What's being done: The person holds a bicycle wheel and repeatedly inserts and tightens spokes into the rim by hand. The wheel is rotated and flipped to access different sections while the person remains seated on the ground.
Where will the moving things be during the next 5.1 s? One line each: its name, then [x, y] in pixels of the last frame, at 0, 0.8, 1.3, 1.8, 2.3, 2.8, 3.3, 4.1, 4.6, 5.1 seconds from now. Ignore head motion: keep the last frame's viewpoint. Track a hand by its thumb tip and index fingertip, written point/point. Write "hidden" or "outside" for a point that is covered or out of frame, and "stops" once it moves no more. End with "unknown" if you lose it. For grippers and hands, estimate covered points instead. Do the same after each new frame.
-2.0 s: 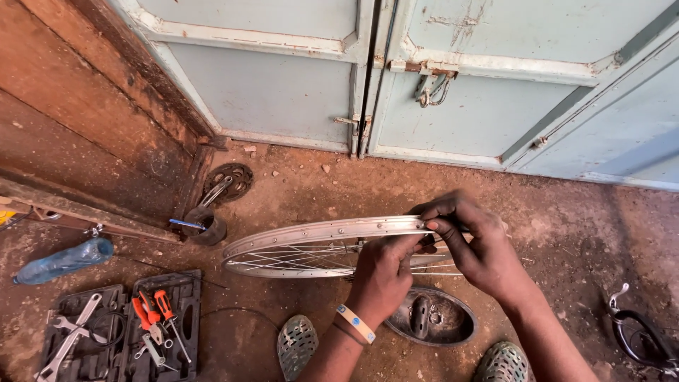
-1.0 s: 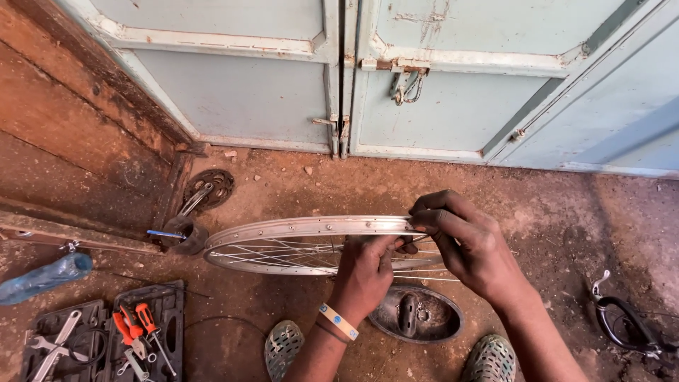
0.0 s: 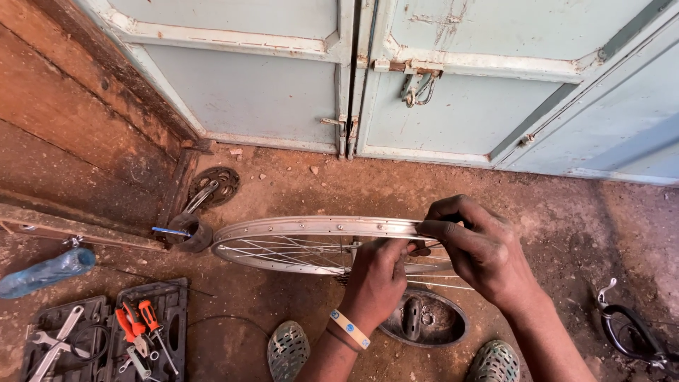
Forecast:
left hand: [398, 259]/[416, 239] [401, 259]/[420, 246] [420, 242]/[424, 229] [422, 242]/[425, 225] [424, 240]/[429, 223] [425, 240]/[431, 226] [429, 239]/[434, 223] [422, 246]/[422, 222] [412, 244]/[418, 230] [408, 249]/[414, 240]
right hand: [442, 225]/[422, 228] [448, 226]/[425, 231] [449, 225]/[427, 232] [444, 229]/[433, 225] [449, 227]/[431, 224] [449, 227]/[433, 233] [452, 230]/[429, 233] [471, 226]/[416, 231] [426, 234]/[390, 235] [427, 198]/[458, 201]

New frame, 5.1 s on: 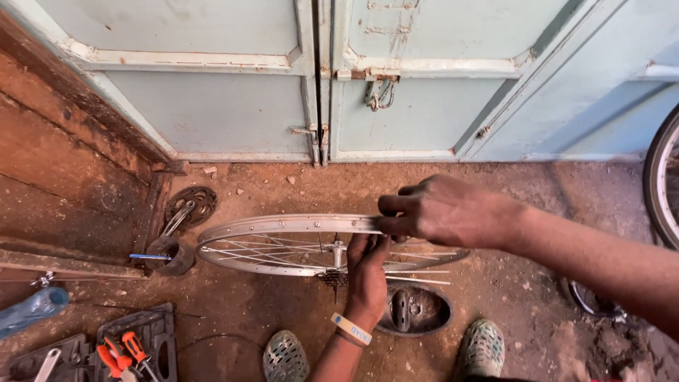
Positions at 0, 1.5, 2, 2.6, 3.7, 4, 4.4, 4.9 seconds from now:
left hand: [390, 230]/[395, 222] [406, 231]/[407, 235] [404, 235]/[407, 236] [411, 236]/[416, 238] [405, 235]/[407, 244] [406, 236]/[410, 225] [408, 232]/[415, 233] [408, 235]/[409, 234]
right hand: [401, 180]/[428, 179] [419, 225]/[397, 235] [415, 227]/[392, 234] [429, 224]/[411, 235] [418, 230]/[405, 240] [421, 244]/[401, 234] [431, 220]/[399, 227] [428, 223]/[404, 224]

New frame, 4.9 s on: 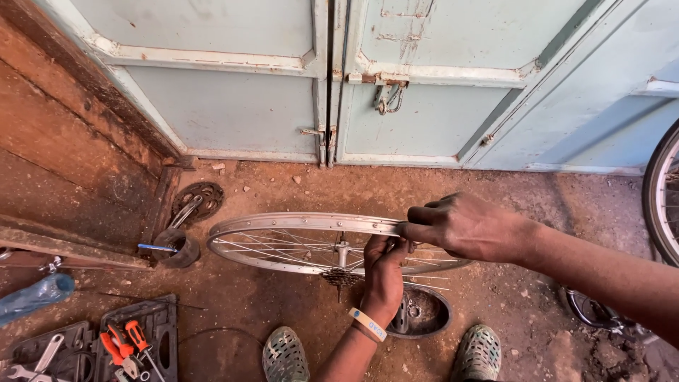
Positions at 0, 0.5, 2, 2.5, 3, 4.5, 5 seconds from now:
silver spoked bicycle wheel: [341, 244] [341, 246] [340, 246] [340, 244] [340, 244] [359, 234] [362, 231]
left hand: [409, 239]/[409, 238] [408, 230]/[411, 220] [409, 233]/[413, 229] [406, 231]/[409, 225] [401, 231]/[409, 226] [396, 230]/[402, 230] [395, 228]/[400, 233]
right hand: [428, 227]/[406, 228] [441, 221]/[403, 236] [431, 226]/[401, 234] [437, 226]/[401, 229] [433, 225]/[399, 227] [437, 227]/[431, 223] [438, 226]/[440, 222]

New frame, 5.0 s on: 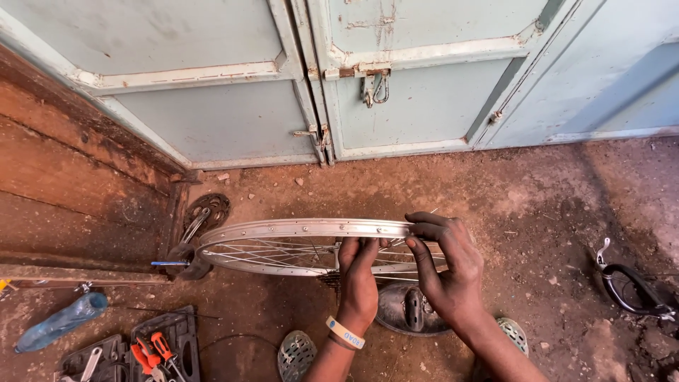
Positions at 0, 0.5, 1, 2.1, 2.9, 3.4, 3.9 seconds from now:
silver spoked bicycle wheel: [334, 247] [333, 246] [335, 246] [333, 244] [330, 244] [329, 243] [343, 237]
left hand: [375, 238]/[381, 243] [374, 238]/[379, 236] [372, 238]/[376, 234] [365, 237]/[369, 234] [367, 237]/[372, 239] [363, 231]/[372, 220] [379, 237]/[390, 235]
right hand: [410, 238]/[412, 234] [414, 244]/[426, 221] [412, 245]/[425, 221] [498, 206]/[472, 208] [491, 204]/[469, 208] [417, 300]/[420, 300] [401, 312]/[407, 312]

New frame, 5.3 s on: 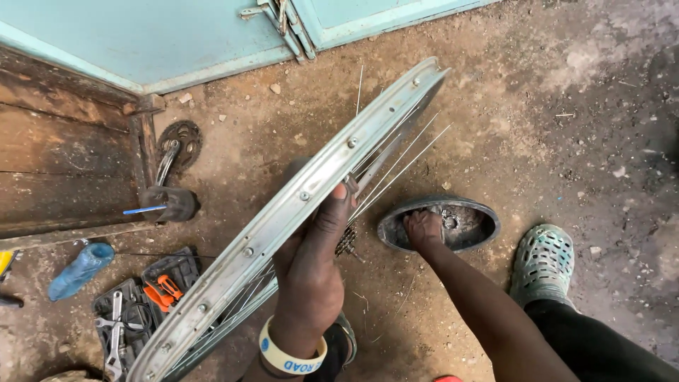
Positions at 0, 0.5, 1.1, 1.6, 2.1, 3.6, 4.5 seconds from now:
silver spoked bicycle wheel: [297, 223] [273, 234] [206, 270] [226, 232] [219, 230] [234, 222] [238, 218]
left hand: [338, 189]/[345, 188] [343, 200]/[355, 213] [311, 216]/[339, 193] [297, 188]/[309, 193] [256, 207]/[253, 201] [351, 199]/[359, 216] [336, 217]/[355, 229]
right hand: [416, 237]/[411, 219] [419, 232]/[420, 227] [427, 235]/[414, 221] [407, 143]/[396, 141] [392, 149]/[385, 151] [378, 174]/[375, 160] [385, 174]/[384, 172]

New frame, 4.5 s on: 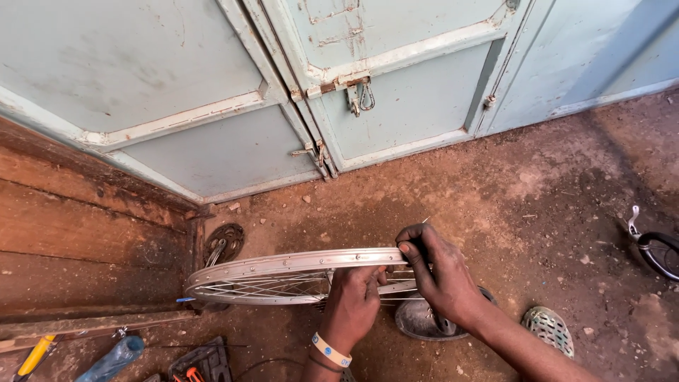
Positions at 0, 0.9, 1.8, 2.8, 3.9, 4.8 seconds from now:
left hand: [372, 280]/[385, 287] [375, 277]/[390, 281] [378, 277]/[392, 282] [397, 264]/[399, 254] [404, 260]/[407, 249] [403, 262]/[405, 252]
right hand: [404, 246]/[403, 246] [410, 250]/[399, 249] [409, 253]/[402, 251] [410, 255]/[402, 255] [427, 252]/[406, 254] [417, 255]/[409, 252]

